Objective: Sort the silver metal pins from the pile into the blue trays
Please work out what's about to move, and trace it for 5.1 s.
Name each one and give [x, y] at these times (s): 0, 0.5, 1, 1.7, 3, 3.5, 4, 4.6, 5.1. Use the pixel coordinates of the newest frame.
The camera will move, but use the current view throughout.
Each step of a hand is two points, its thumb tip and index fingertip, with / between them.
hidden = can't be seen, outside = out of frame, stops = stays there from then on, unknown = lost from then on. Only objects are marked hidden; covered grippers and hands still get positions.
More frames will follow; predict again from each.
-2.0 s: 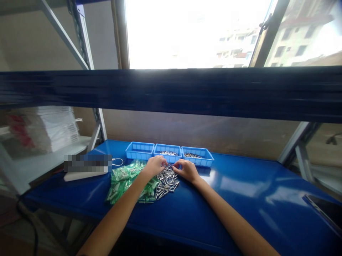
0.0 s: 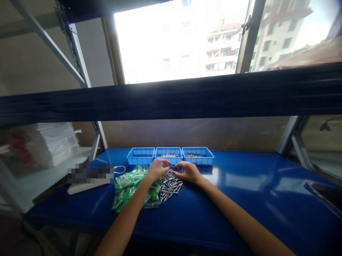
silver metal pin: hidden [172, 165] [175, 161] [175, 163] [176, 158] [175, 159] [175, 157] [170, 157] hidden
left hand: [169, 167]/[171, 165] [173, 163]/[173, 162] [175, 161]/[174, 161] [178, 167]/[176, 168] [175, 160]/[173, 160] [175, 161]/[172, 161] [173, 158]/[172, 158] [166, 155]/[167, 159] [167, 166]/[167, 167]
right hand: [174, 172]/[175, 170] [174, 167]/[175, 168] [174, 165]/[174, 165] [175, 164]/[174, 158] [178, 159]/[178, 159] [176, 160]/[175, 160] [177, 159]/[176, 159] [181, 156]/[181, 158] [178, 159]/[176, 156]

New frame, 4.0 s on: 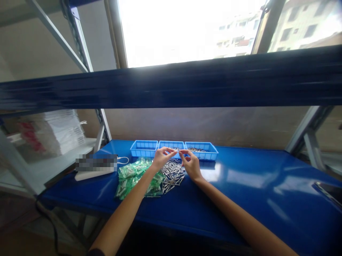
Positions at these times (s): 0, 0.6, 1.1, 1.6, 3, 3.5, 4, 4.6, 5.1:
left hand: [177, 152]/[175, 152] [169, 148]/[170, 152] [170, 159]/[170, 160] [169, 160]/[170, 159] [169, 157]/[168, 159] [170, 157]/[169, 159] [169, 155]/[170, 156] [174, 161]/[172, 161] [175, 163]/[172, 162]
right hand: [180, 152]/[179, 152] [184, 150]/[184, 152] [181, 153]/[180, 150] [181, 159]/[181, 160] [181, 163]/[182, 162] stops

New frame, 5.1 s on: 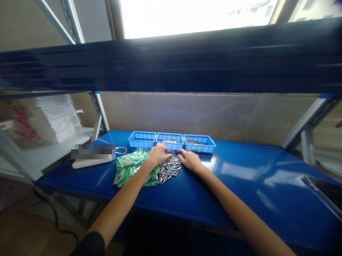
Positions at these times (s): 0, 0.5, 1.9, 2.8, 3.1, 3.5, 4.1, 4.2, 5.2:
silver metal pin: hidden [167, 146] [178, 145] [175, 145] [175, 144] [179, 145] [170, 142] [171, 143] hidden
left hand: [172, 155]/[170, 154] [168, 146]/[168, 147] [180, 148]/[180, 150] [176, 142]/[174, 143] [175, 142]/[173, 142] [178, 147]/[175, 146] [169, 140]/[170, 142] [170, 142]/[169, 144] [170, 149]/[167, 150]
right hand: [179, 155]/[178, 154] [179, 155]/[180, 157] [178, 144]/[177, 149] [176, 147]/[176, 149] [175, 147]/[176, 149] [180, 144]/[179, 144] [181, 146]/[180, 147] [182, 145]/[182, 146] [178, 154]/[179, 152]

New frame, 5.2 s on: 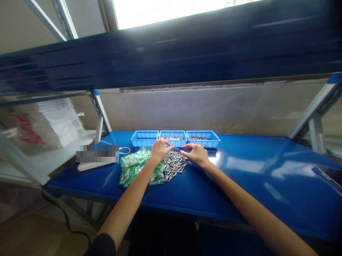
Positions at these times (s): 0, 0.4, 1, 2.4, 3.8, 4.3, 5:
left hand: [174, 147]/[171, 148] [176, 151]/[172, 149] [169, 149]/[169, 148] [166, 146]/[165, 148] [175, 142]/[174, 141] [178, 142]/[177, 141] [179, 142]/[177, 143]
right hand: [182, 151]/[183, 149] [181, 153]/[182, 151] [182, 152]/[182, 152] [181, 151]/[182, 152] [179, 149]/[178, 146] [179, 147]/[177, 147] [182, 142]/[180, 143]

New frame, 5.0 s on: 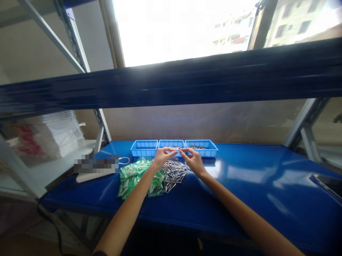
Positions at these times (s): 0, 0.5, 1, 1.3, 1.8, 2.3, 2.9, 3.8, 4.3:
left hand: [178, 152]/[176, 153] [173, 147]/[171, 148] [167, 144]/[169, 144] [164, 142]/[168, 144] [162, 145]/[167, 148] [162, 144]/[166, 148] [160, 144]/[165, 147] [156, 144]/[160, 147] [156, 151]/[155, 148]

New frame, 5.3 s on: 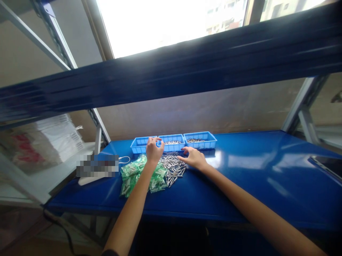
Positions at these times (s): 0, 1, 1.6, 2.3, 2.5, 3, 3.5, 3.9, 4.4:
silver metal pin: hidden hidden [178, 150] [176, 149] [177, 148] [177, 147] [177, 149] [176, 145] [171, 144]
left hand: [162, 142]/[161, 141] [172, 151]/[172, 153] [175, 151]/[174, 150] [175, 148]/[173, 147] [175, 148]/[173, 147] [174, 148]/[174, 147] [177, 151]/[175, 151] [172, 145]/[170, 142] [170, 145]/[169, 146]
right hand: [178, 157]/[181, 150] [180, 157]/[181, 157] [181, 150]/[180, 151] [177, 150]/[177, 152] [178, 148]/[177, 149] [178, 149]/[177, 150] [178, 149]/[177, 150] [181, 146]/[180, 147] [181, 146]/[181, 148]

